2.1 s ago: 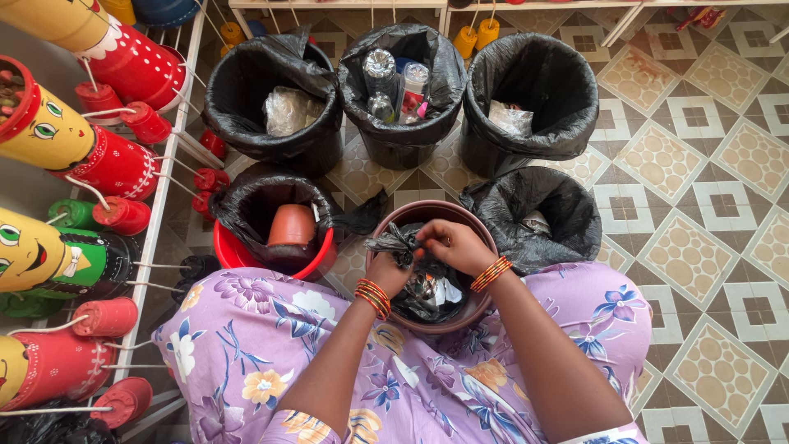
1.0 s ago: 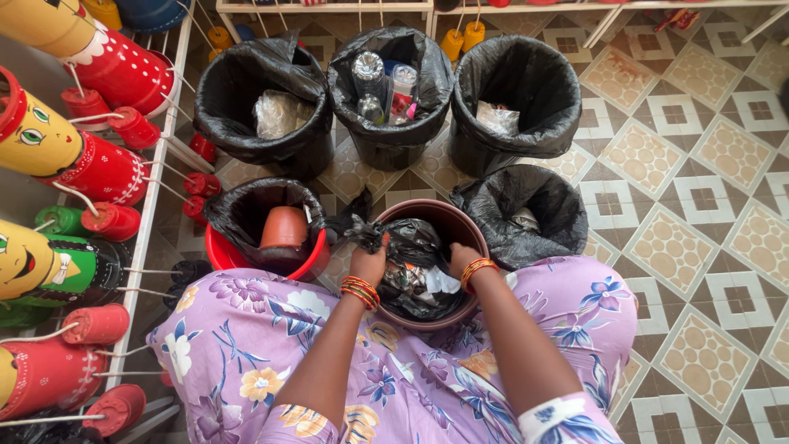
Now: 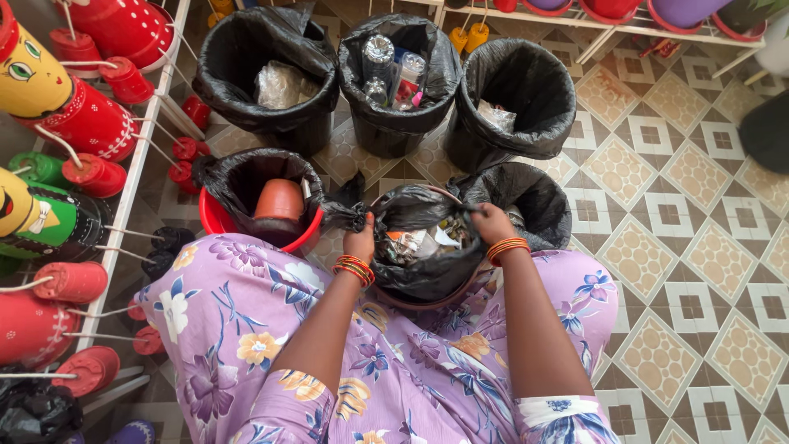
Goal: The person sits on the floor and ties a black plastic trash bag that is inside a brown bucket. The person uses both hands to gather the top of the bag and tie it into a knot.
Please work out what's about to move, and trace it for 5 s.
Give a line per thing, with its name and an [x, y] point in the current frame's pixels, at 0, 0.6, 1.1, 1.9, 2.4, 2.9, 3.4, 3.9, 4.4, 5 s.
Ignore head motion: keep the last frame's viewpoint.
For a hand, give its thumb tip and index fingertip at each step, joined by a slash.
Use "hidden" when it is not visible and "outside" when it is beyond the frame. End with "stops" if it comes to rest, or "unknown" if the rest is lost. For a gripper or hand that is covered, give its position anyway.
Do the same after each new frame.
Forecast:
black plastic trash bag with mixed scraps: [422, 247] [418, 248] [419, 249] [415, 244] [408, 248] [407, 258] stops
left hand: [370, 213]/[366, 220] [380, 219]/[374, 225] [368, 213]/[366, 218] [370, 206]/[366, 210] [397, 228]/[390, 226] [395, 238]/[385, 234] [406, 245]/[403, 237] [403, 248]/[401, 242] [401, 236]/[397, 232] [408, 247]/[406, 239]
right hand: [472, 213]/[472, 209] [492, 235]/[491, 235] [490, 274]/[493, 272] [447, 314]/[460, 305] [437, 255]/[436, 251] [407, 232]/[408, 225] [408, 230]/[411, 225] [408, 232]/[409, 230] [416, 239]/[417, 235] [411, 231]/[410, 228]

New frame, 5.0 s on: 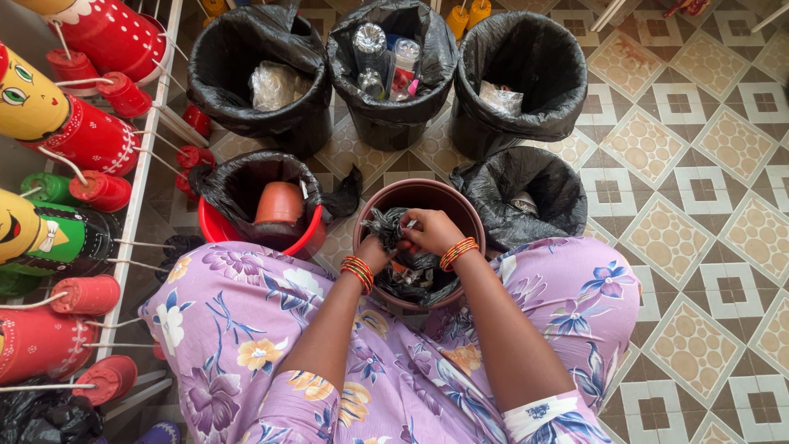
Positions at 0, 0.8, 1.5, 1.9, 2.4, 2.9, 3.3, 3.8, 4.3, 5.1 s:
left hand: [405, 246]/[403, 238] [393, 233]/[391, 231] [394, 244]/[397, 240] [391, 234]/[388, 229] [412, 242]/[410, 231] [397, 237]/[396, 235] [393, 237]/[392, 222] [409, 237]/[400, 225] [405, 245]/[404, 236] [395, 238]/[397, 232]
right hand: [404, 231]/[403, 228] [412, 235]/[410, 229] [411, 220]/[409, 219] [406, 231]/[408, 225] [407, 231]/[408, 223] [406, 224]/[406, 219] [417, 229]/[415, 222] [413, 226]/[414, 219] [408, 232]/[409, 226] [419, 223]/[420, 217]

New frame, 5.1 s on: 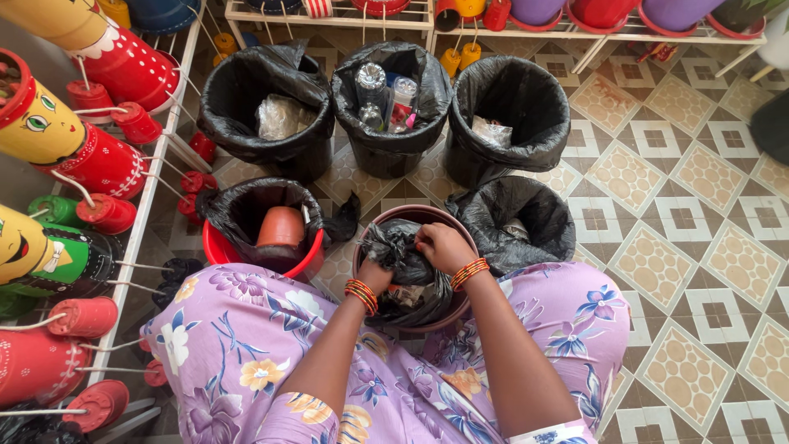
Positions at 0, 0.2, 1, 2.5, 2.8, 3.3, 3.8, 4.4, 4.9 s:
black plastic trash bag with mixed scraps: [407, 274] [408, 273] [407, 271] [413, 262] [410, 259] [414, 259] [414, 257] [413, 256] [410, 266]
left hand: [394, 263]/[396, 257] [404, 262]/[397, 254] [396, 258]/[396, 251] [389, 250]/[387, 243] [392, 254]/[386, 241] [390, 252]/[388, 241] [397, 252]/[391, 240] [401, 253]/[393, 240] [414, 254]/[407, 245]
right hand: [420, 247]/[421, 241] [419, 246]/[421, 240] [424, 253]/[437, 250] [444, 258]/[447, 243] [442, 242]/[441, 232] [456, 226]/[448, 232] [435, 233]/[437, 227] [426, 225]/[425, 220] [419, 235]/[418, 231]

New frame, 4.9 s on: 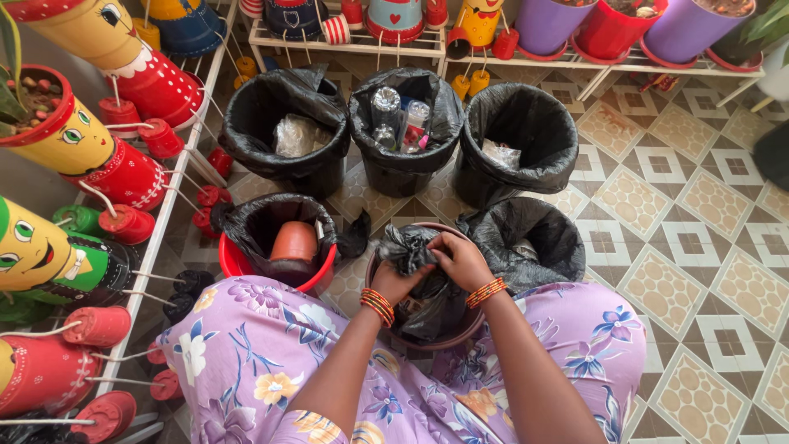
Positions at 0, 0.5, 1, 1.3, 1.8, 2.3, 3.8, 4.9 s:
left hand: [426, 272]/[418, 263] [423, 280]/[423, 267] [415, 273]/[416, 266] [414, 264]/[410, 261] [409, 254]/[403, 252] [413, 258]/[416, 258] [419, 257]/[415, 257] [423, 263]/[422, 261]
right hand: [432, 253]/[431, 249] [439, 268]/[430, 254] [426, 269]/[419, 261] [437, 255]/[442, 248] [473, 265]/[472, 256] [465, 259]/[479, 225] [433, 249]/[435, 242] [430, 253]/[429, 244]

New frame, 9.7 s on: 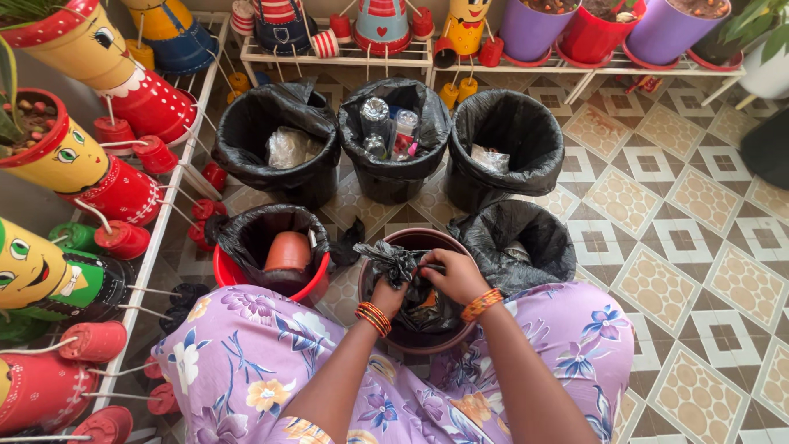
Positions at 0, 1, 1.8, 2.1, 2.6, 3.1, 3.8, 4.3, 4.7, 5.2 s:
right hand: [424, 272]/[425, 261] [410, 268]/[407, 264] [413, 269]/[408, 261] [415, 269]/[414, 264] [416, 277]/[415, 264] [415, 282]/[420, 264] [458, 269]/[450, 256] [424, 287]/[421, 269] [414, 315]/[432, 287] [433, 294]/[429, 282]

